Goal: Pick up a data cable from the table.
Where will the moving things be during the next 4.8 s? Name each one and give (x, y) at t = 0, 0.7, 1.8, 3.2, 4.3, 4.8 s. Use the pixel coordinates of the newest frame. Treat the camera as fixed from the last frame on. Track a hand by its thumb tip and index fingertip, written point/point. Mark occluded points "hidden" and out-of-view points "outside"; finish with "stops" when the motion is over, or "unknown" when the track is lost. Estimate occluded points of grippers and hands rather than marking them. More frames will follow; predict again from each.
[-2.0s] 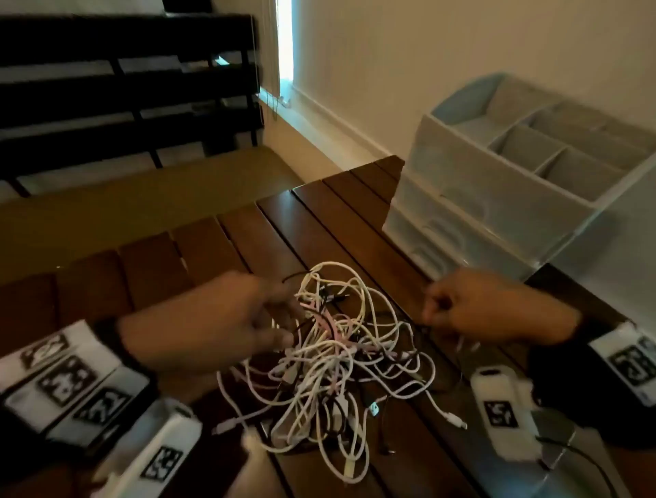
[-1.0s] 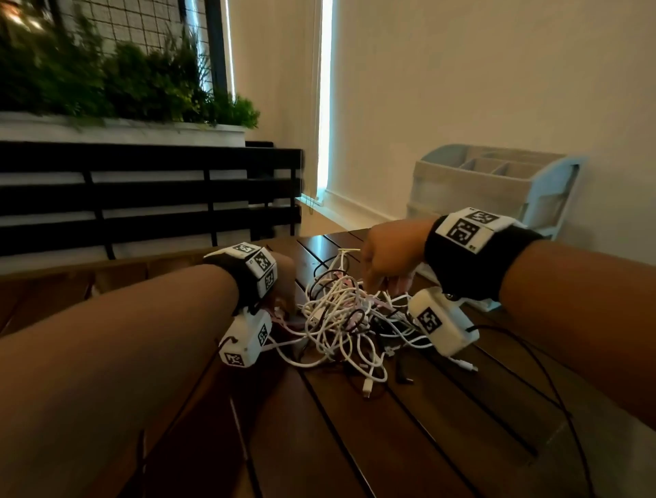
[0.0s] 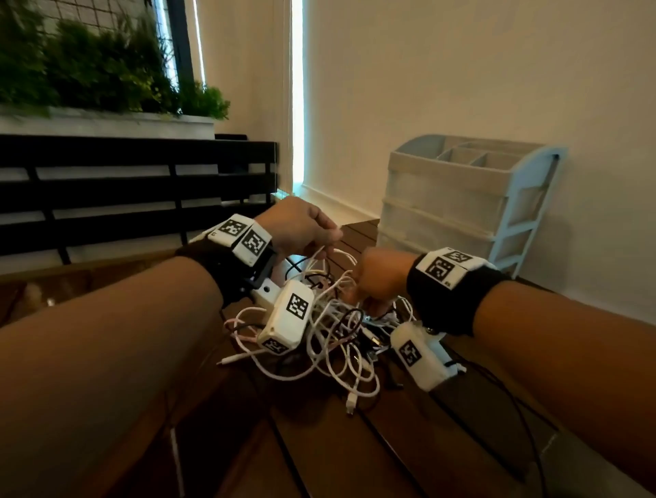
tangled pile of cables: (333, 323) (347, 314) (357, 297) (358, 297) (352, 302) (350, 286)
white USB data cables: (323, 249) (317, 215) (304, 209) (301, 214) (308, 222) (303, 224)
left hand: (336, 239)/(333, 236) (324, 204)/(326, 224) (320, 203)/(310, 221) (308, 212)/(296, 235) (321, 218)/(313, 243) (312, 218)/(304, 242)
right hand: (345, 296)/(356, 304) (353, 301)/(352, 305) (348, 267)/(358, 273) (372, 279)/(381, 287) (349, 283)/(358, 280) (367, 242)/(369, 253)

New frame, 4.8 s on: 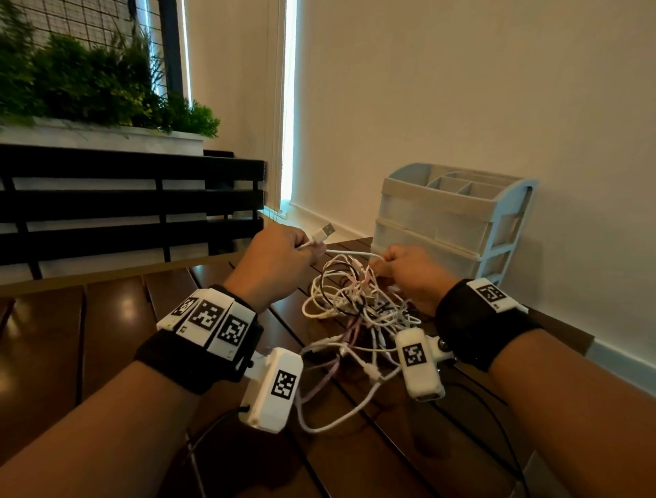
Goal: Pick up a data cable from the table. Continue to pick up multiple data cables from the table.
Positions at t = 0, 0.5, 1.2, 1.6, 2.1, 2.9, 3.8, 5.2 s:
tangled pile of cables: (354, 303) (351, 302) (360, 327) (371, 308) (363, 318) (361, 324) (349, 336) (359, 333)
white USB data cables: (313, 244) (302, 243) (322, 250) (285, 228) (334, 266) (287, 217) (284, 246) (298, 271)
left hand: (324, 239)/(316, 261) (309, 239)/(301, 260) (339, 247)/(324, 271) (300, 228)/(291, 243) (361, 285)/(341, 286) (311, 216)/(293, 224) (293, 245)/(286, 264) (312, 272)/(305, 295)
right hand: (369, 261)/(372, 271) (363, 262)/(361, 268) (342, 292)/(356, 302) (359, 278)/(364, 285) (366, 242)/(367, 256) (333, 270)/(322, 259) (335, 314)/(333, 313) (319, 316)/(328, 324)

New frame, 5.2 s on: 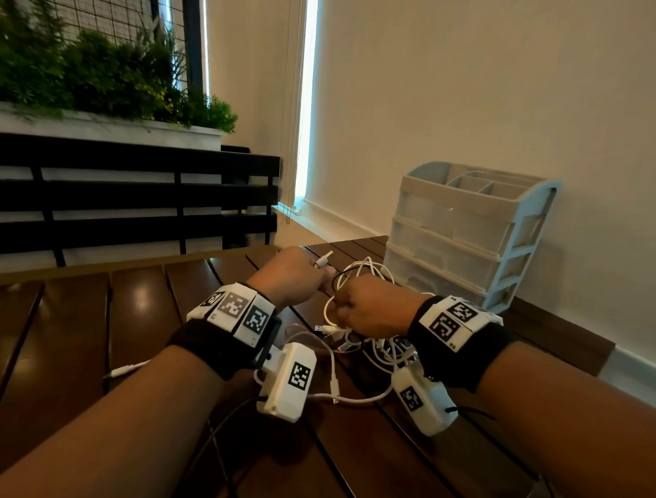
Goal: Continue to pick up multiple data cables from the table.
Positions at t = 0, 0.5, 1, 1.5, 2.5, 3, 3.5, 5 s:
tangled pile of cables: (377, 329) (381, 310) (382, 314) (393, 313) (392, 319) (390, 315) (384, 327) (393, 292)
white USB data cables: (318, 265) (322, 249) (340, 257) (289, 203) (324, 245) (279, 214) (256, 214) (282, 216)
left hand: (332, 266)/(324, 288) (339, 243)/(341, 273) (361, 268)/(368, 273) (291, 196)/(300, 213) (328, 239)/(319, 249) (291, 216)/(273, 230) (257, 212)/(248, 217) (291, 206)/(283, 234)
right hand: (338, 310)/(345, 319) (357, 251)/(362, 256) (352, 255)/(357, 248) (370, 277)/(375, 284) (372, 272)/(383, 280) (382, 265)/(385, 265) (339, 306)/(335, 299) (335, 325)/(347, 325)

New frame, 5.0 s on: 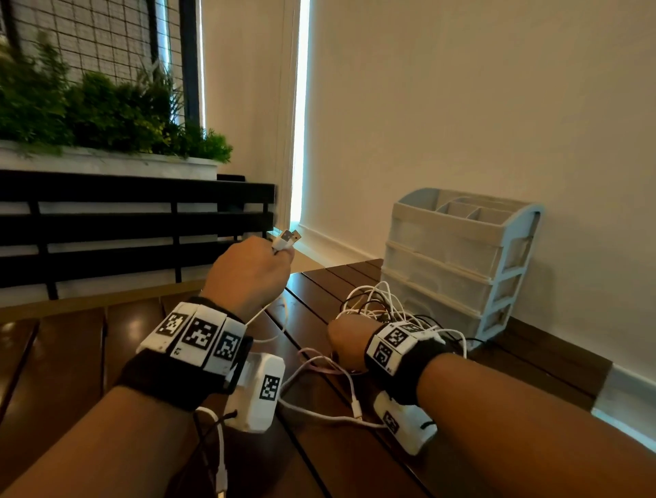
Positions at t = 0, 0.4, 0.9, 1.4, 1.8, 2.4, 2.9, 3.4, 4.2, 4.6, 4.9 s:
tangled pile of cables: (390, 318) (388, 321) (379, 339) (373, 349) (368, 332) (369, 353) (381, 364) (411, 345) (400, 346) (417, 349) (406, 344)
white USB data cables: (279, 249) (283, 245) (310, 252) (322, 270) (299, 257) (298, 271) (329, 280) (272, 208) (306, 209) (290, 233) (344, 229)
left hand: (287, 238)/(279, 266) (298, 246)/(298, 266) (320, 247)/(332, 270) (330, 276)/(335, 289) (306, 250)/(305, 274) (305, 265)/(308, 297) (337, 277)/(345, 298) (284, 195)/(301, 237) (316, 208)/(319, 230) (307, 228)/(291, 244) (363, 230)/(354, 248)
right hand: (333, 354)/(345, 353) (368, 255)/(372, 255) (355, 262)/(355, 266) (349, 298)/(341, 287) (321, 362)/(326, 357) (333, 300)/(333, 312) (337, 317)/(343, 310) (391, 304)/(395, 310) (376, 307)/(379, 306) (396, 256)/(402, 264) (358, 253)/(364, 253)

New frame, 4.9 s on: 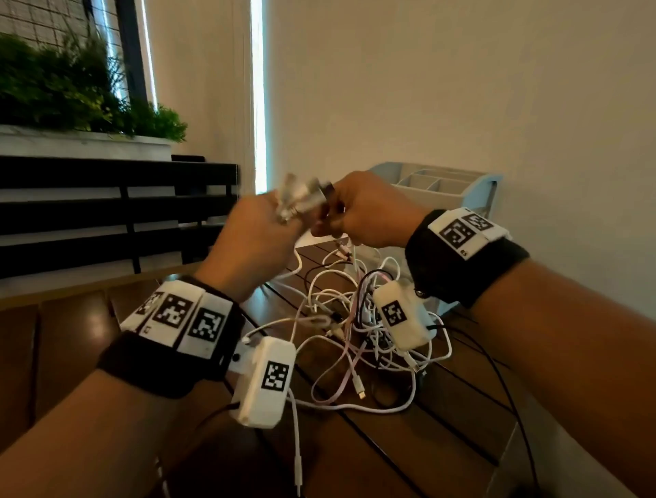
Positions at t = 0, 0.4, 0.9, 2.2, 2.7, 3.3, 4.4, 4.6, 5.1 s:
tangled pile of cables: (364, 318) (378, 319) (378, 320) (378, 322) (368, 315) (378, 315) (372, 318) (364, 318) (379, 312)
white USB data cables: (295, 203) (226, 194) (222, 187) (292, 286) (288, 321) (245, 224) (256, 229) (277, 229) (242, 218)
left hand: (314, 203)/(305, 222) (226, 188)/(220, 194) (227, 167)/(218, 171) (283, 278)/(296, 268) (285, 331)/(271, 329) (259, 231)/(246, 233) (263, 231)/(252, 249) (289, 229)/(280, 252) (228, 219)/(228, 226)
right hand: (313, 228)/(319, 228) (366, 240)/(376, 247) (356, 254)/(360, 259) (357, 280)/(356, 280) (324, 267)/(338, 263) (340, 233)/(346, 236) (321, 250)/(322, 255) (308, 246)/(312, 250) (357, 212)/(368, 221)

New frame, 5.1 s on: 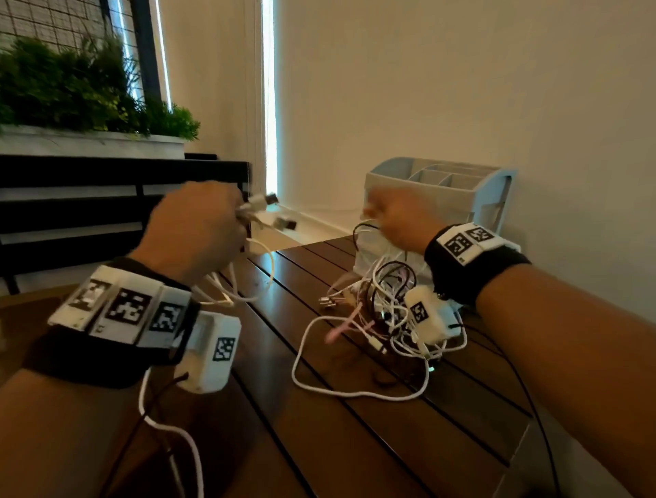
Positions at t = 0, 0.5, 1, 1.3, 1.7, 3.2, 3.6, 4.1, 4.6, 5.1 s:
tangled pile of cables: (387, 308) (372, 317) (372, 317) (372, 317) (363, 313) (382, 308) (370, 310) (370, 331) (366, 320) (368, 304)
white USB data cables: (251, 214) (194, 202) (197, 187) (239, 231) (257, 244) (283, 214) (311, 247) (298, 237) (291, 235) (268, 216)
left hand: (237, 215)/(237, 222) (173, 204)/(168, 210) (179, 178)/(170, 181) (227, 233)/(222, 236) (260, 256)/(250, 260) (301, 212)/(308, 246) (335, 272)/(332, 266) (322, 252)/(315, 253) (314, 240)/(304, 241) (293, 216)/(286, 224)
right hand: (367, 208)/(378, 217) (382, 218)/(390, 222) (312, 267)/(293, 245) (368, 294)/(362, 292) (319, 305)/(322, 307) (362, 230)/(364, 229) (340, 231)/(337, 228) (338, 321)/(335, 309) (349, 256)/(320, 249) (378, 256)/(383, 260)

